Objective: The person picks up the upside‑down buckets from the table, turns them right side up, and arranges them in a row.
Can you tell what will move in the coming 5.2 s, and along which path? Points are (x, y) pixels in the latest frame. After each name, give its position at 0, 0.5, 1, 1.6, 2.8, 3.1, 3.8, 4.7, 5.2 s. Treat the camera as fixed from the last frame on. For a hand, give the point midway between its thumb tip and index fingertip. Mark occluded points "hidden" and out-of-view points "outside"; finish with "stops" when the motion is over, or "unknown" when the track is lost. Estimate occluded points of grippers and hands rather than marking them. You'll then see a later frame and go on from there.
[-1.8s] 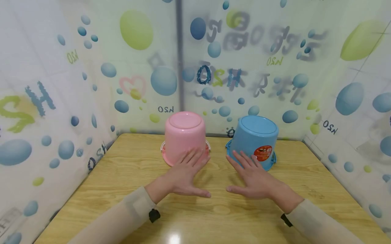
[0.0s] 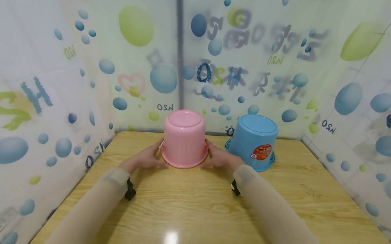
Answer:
pink bucket with white handle: (185, 138) (185, 136) (184, 129) (186, 119) (186, 127) (187, 127) (186, 130) (186, 137) (184, 134)
left hand: (163, 150) (164, 147) (161, 143) (160, 138) (160, 127) (160, 131) (158, 128) (160, 126) (159, 122)
right hand: (199, 151) (199, 147) (200, 142) (203, 139) (208, 130) (208, 131) (207, 129) (209, 124) (206, 119)

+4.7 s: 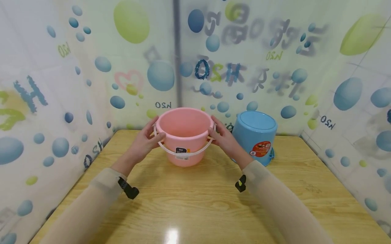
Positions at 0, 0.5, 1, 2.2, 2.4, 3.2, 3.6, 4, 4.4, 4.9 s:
left hand: (158, 124) (157, 120) (157, 118) (146, 116) (150, 117) (218, 156) (227, 148) (228, 146) (230, 145) (231, 142)
right hand: (207, 122) (204, 117) (203, 115) (211, 120) (215, 129) (257, 159) (271, 158) (267, 159) (263, 157) (268, 149)

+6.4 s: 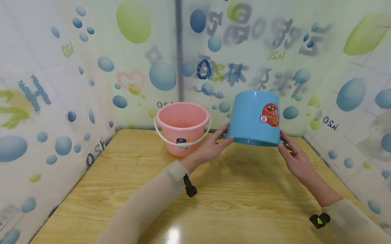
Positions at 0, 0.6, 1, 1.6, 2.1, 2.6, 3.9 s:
blue bucket with red sticker: (255, 119) (252, 133) (251, 140) (251, 141) (252, 142) (252, 145) (248, 135)
left hand: (228, 130) (222, 129) (225, 130) (223, 129) (225, 129) (226, 129) (225, 120)
right hand: (278, 137) (279, 136) (279, 135) (279, 136) (280, 136) (278, 137) (273, 127)

